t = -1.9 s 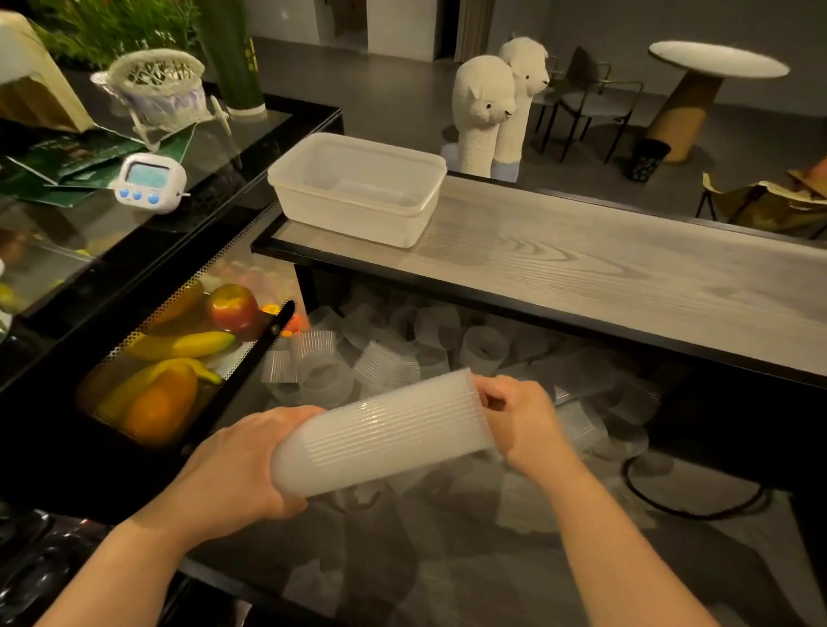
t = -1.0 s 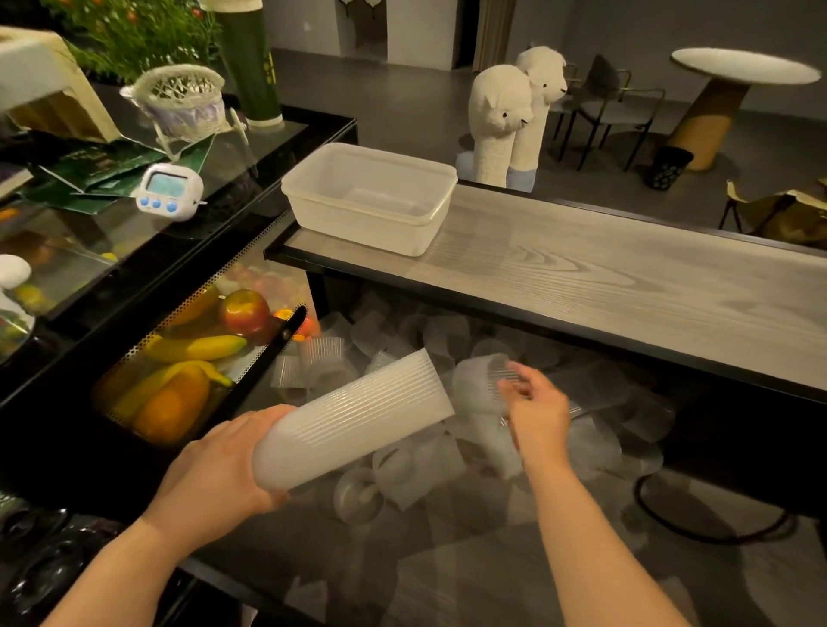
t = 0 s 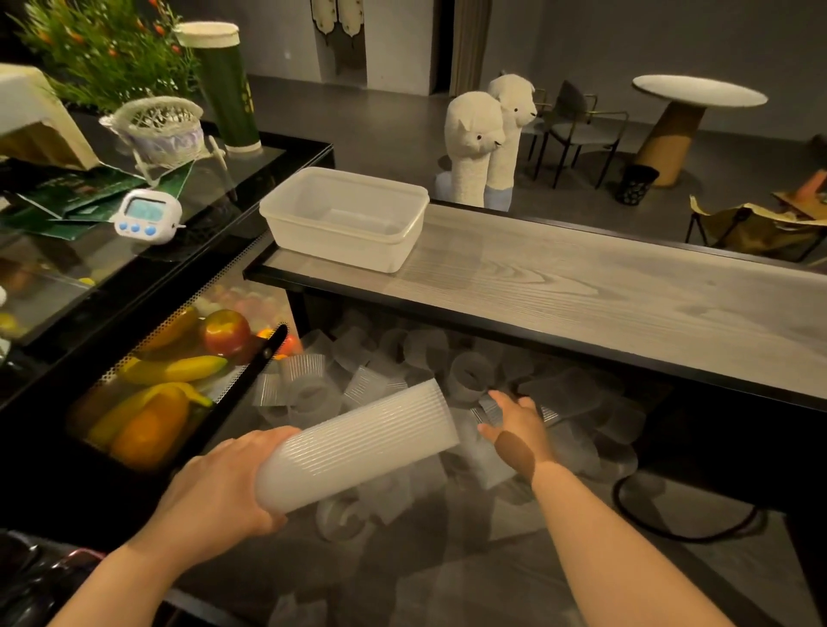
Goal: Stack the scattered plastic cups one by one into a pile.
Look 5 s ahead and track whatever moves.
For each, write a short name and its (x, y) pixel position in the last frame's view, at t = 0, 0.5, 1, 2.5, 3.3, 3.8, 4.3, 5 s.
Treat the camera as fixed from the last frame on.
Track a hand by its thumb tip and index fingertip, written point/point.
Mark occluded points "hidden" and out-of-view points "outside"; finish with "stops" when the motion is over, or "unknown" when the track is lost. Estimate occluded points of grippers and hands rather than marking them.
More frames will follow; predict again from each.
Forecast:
tall stack of ribbed plastic cups: (359, 446) (371, 449) (404, 456) (403, 435) (397, 440) (413, 440) (400, 444) (376, 403)
clear ribbed plastic cup: (507, 411) (523, 400) (496, 441) hidden hidden hidden hidden hidden
clear ribbed plastic cup: hidden hidden hidden hidden (604, 392) (535, 415) (515, 405) hidden
left hand: (291, 527)/(302, 430) (301, 518)/(320, 426) (325, 522)/(348, 430) (332, 500)/(349, 415) (326, 503)/(335, 417) (341, 509)/(354, 429) (328, 525)/(342, 431) (314, 501)/(315, 405)
right hand: (482, 424)/(491, 393) (542, 393)/(527, 379) (483, 446)/(457, 436) (493, 410)/(488, 380) (597, 396)/(596, 409) (565, 414)/(563, 387) (546, 400)/(538, 371) (484, 364)/(473, 315)

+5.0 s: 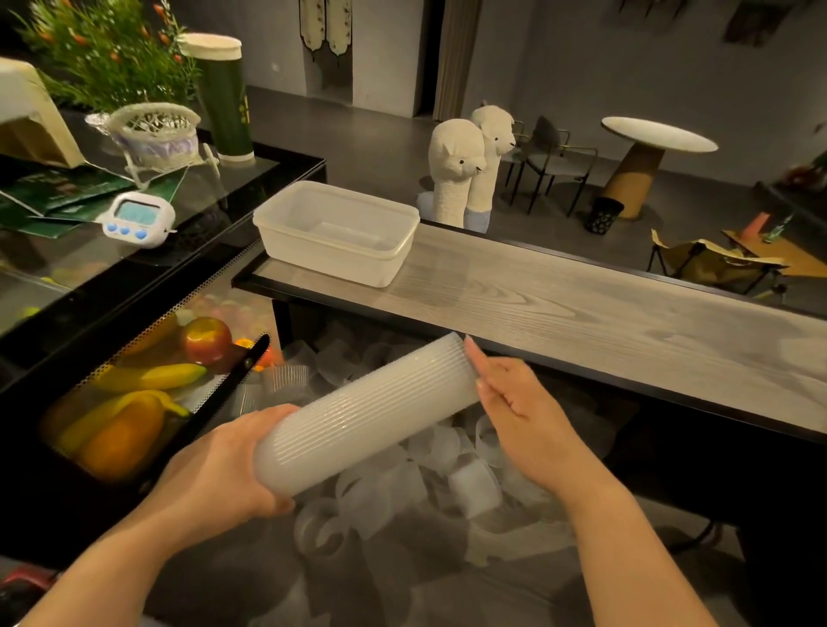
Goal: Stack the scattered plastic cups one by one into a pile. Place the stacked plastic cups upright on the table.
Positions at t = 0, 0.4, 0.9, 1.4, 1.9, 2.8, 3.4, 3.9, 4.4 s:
tall stack of ribbed plastic cups: (370, 414) (445, 223) (496, 123) (463, 136) (453, 163) stops
short stack of ribbed plastic cups: hidden hidden hidden hidden hidden hidden (292, 455) (335, 475) (384, 519)
clear ribbed plastic cup: hidden hidden hidden hidden hidden (379, 490) (390, 576) (430, 572) (422, 486)
left hand: (300, 513)/(305, 415) (385, 371)/(367, 276) (301, 292)/(288, 246) (284, 365)/(265, 331) (302, 407)/(269, 352) (270, 413)/(283, 370) (288, 444)/(291, 404) (337, 460)/(323, 448) (387, 482)/(395, 500)
right hand: (474, 378)/(466, 331) (343, 347)/(408, 272) (438, 189)/(511, 143) (421, 196)/(498, 161) (366, 439)/(372, 415) (345, 507)/(377, 463) (362, 623)/(439, 549) (392, 569)/(452, 533) (435, 467)/(429, 452)

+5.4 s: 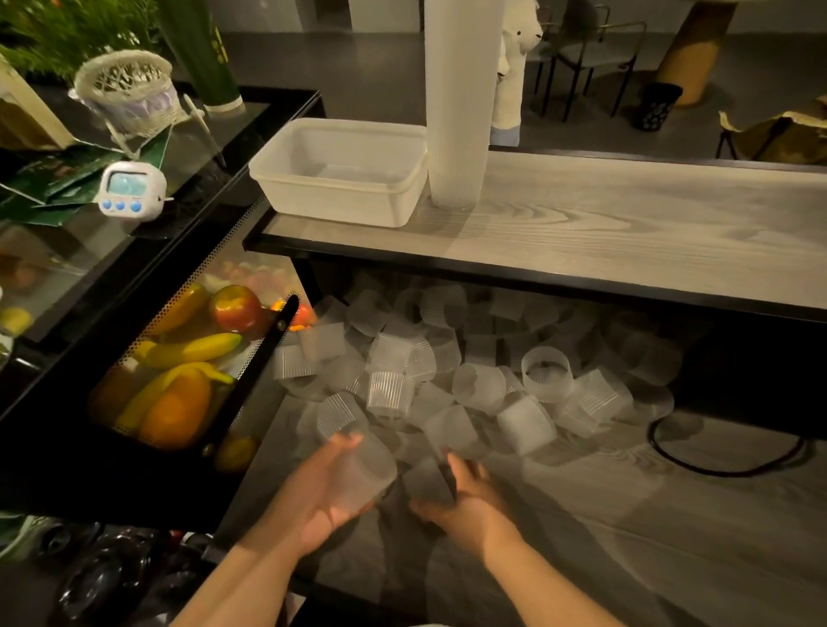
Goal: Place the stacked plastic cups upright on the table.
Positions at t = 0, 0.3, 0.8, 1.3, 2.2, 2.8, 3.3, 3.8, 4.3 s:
short stack of ribbed plastic cups: (360, 471) (363, 476) (377, 464) (303, 465) (405, 487) (436, 485) (452, 471) (437, 480) (416, 485)
clear ribbed plastic cup: (428, 481) (447, 463) (404, 439) hidden hidden hidden hidden hidden hidden
clear ribbed plastic cup: hidden hidden hidden (367, 474) (426, 468) (460, 448) hidden hidden hidden
clear ribbed plastic cup: (451, 429) (451, 429) (451, 429) (451, 429) (451, 429) (451, 429) (451, 429) (557, 593) (452, 463)
left hand: (364, 442)/(376, 443) (379, 446)/(373, 439) (382, 431)/(388, 432) (298, 437)/(301, 440) (413, 438)/(424, 458) (430, 434)/(461, 454) (444, 435)/(456, 448) (435, 444)/(446, 458) (413, 447)/(428, 461)
right hand: (412, 505)/(446, 452) (449, 468)/(451, 447) (399, 442)/(401, 402) (366, 503)/(367, 441) (437, 459)/(444, 428) (456, 452)/(464, 415) (520, 449)/(526, 413) (531, 601)/(565, 547) (466, 433)/(438, 452)

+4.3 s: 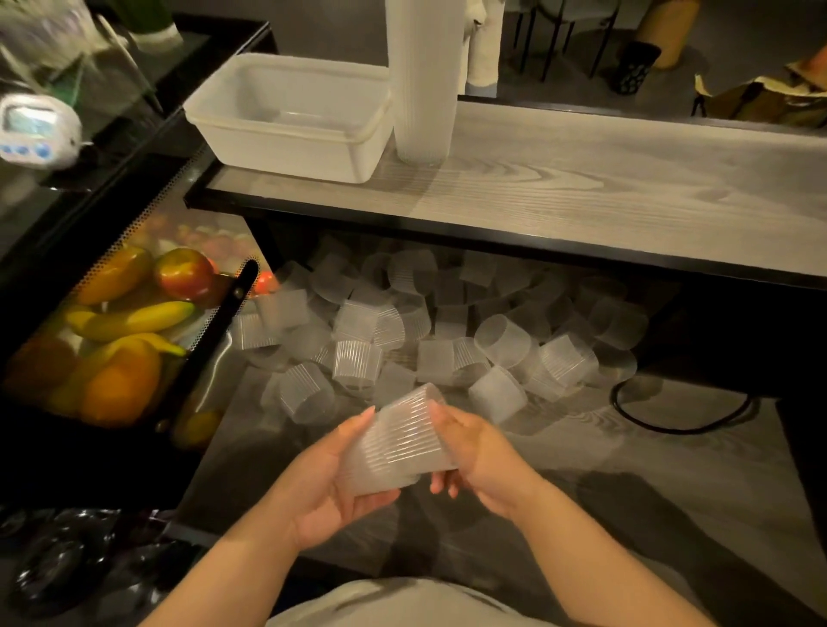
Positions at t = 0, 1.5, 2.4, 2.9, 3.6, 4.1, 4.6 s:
short stack of ribbed plastic cups: (380, 452) (198, 382) (182, 367) (189, 390) (229, 366) (238, 383) (239, 383)
clear ribbed plastic cup: (394, 384) (320, 376) hidden hidden hidden hidden hidden
clear ribbed plastic cup: (306, 392) hidden (277, 403) (281, 395) hidden hidden hidden
left hand: (375, 415)/(393, 428) (168, 350)/(198, 364) (137, 339)/(177, 348) (163, 359)/(181, 368) (201, 341)/(219, 357) (215, 354)/(224, 376) (221, 357)/(228, 381)
right hand: (430, 400)/(402, 420) (271, 377)/(298, 339) (271, 413)/(273, 393) (284, 399)/(285, 384) (302, 331)/(303, 308) (333, 313)/(379, 299) (341, 314)/(361, 309)

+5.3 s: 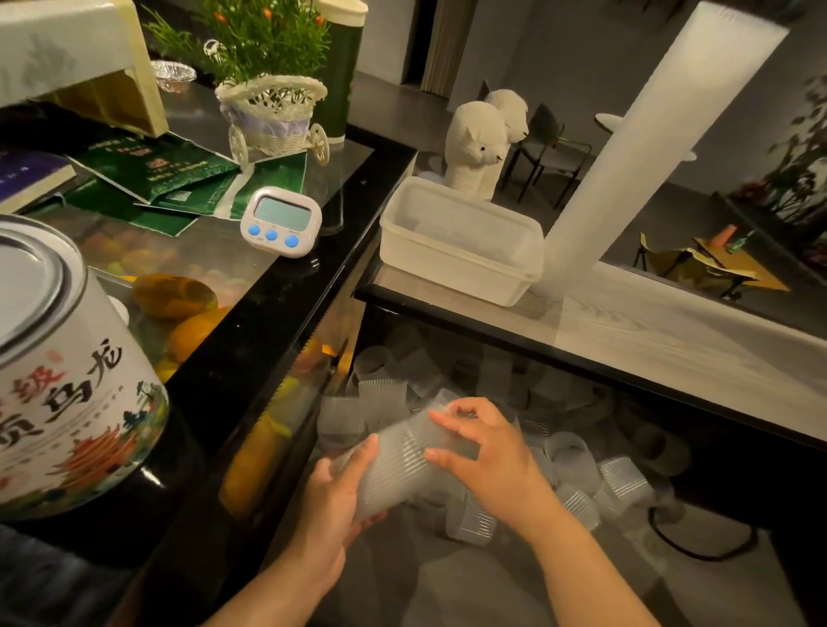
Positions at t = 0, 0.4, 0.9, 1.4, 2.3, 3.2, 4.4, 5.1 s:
short stack of ribbed plastic cups: (390, 468) (383, 465) (376, 460) (366, 478) (401, 467) (384, 460) (428, 482) (466, 481)
clear ribbed plastic cup: (441, 427) (439, 413) (399, 437) hidden hidden hidden hidden hidden
clear ribbed plastic cup: hidden hidden hidden (433, 464) (432, 427) hidden hidden hidden
clear ribbed plastic cup: hidden hidden hidden hidden hidden (471, 500) (483, 451) (528, 465)
left hand: (381, 440)/(361, 443) (364, 440)/(361, 444) (358, 435)/(355, 440) (350, 452)/(333, 455) (387, 439)/(391, 451) (366, 440)/(362, 452) (417, 452)/(420, 464) (460, 454)/(459, 465)
right hand: (429, 450)/(426, 413) (460, 429)/(459, 384) (413, 451)/(394, 417) (413, 472)/(442, 442) (448, 402)/(435, 405) (461, 522)/(462, 474) (502, 459)/(496, 436) (539, 467)/(531, 461)

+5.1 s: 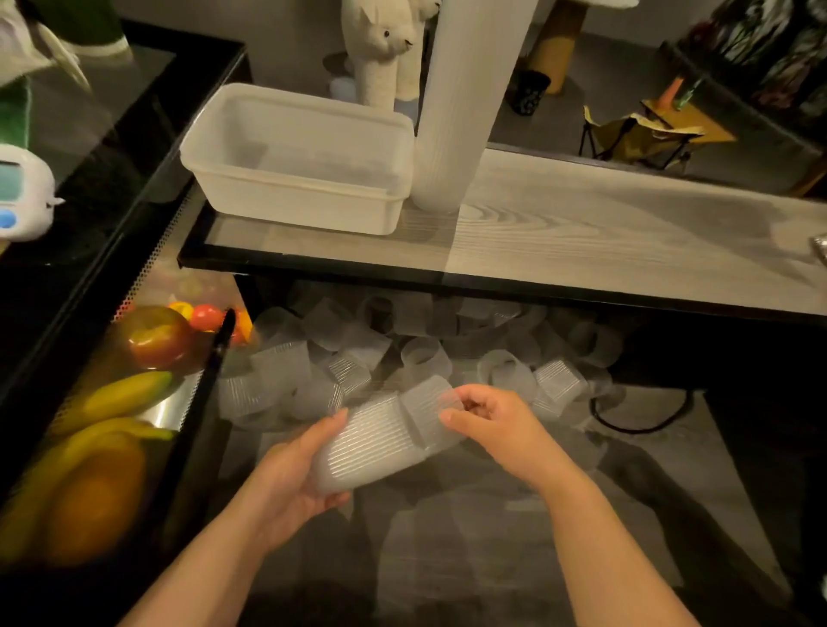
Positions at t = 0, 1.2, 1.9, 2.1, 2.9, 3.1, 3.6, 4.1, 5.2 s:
short stack of ribbed plastic cups: (366, 443) (421, 448) (441, 438) (408, 430) (391, 457) (403, 464) (411, 450) (356, 465) (325, 472)
clear ribbed plastic cup: hidden (507, 417) (474, 418) hidden hidden hidden hidden hidden hidden
clear ribbed plastic cup: hidden (475, 416) (475, 416) (475, 416) (487, 430) (483, 443) (463, 414) hidden hidden
left hand: (350, 419)/(361, 426) (416, 422)/(399, 433) (425, 417)/(417, 428) (391, 415)/(380, 420) (377, 434)/(366, 441) (386, 441)/(382, 447) (391, 429)/(371, 433) (333, 445)/(312, 452) (293, 461)/(274, 470)
right hand: (441, 411)/(433, 405) (525, 427)/(523, 421) (493, 428)/(476, 404) (484, 406)/(469, 387) (488, 427)/(479, 387) (479, 434)/(461, 388) (485, 397)/(477, 407) (456, 422)/(460, 443) (483, 399)/(485, 393)

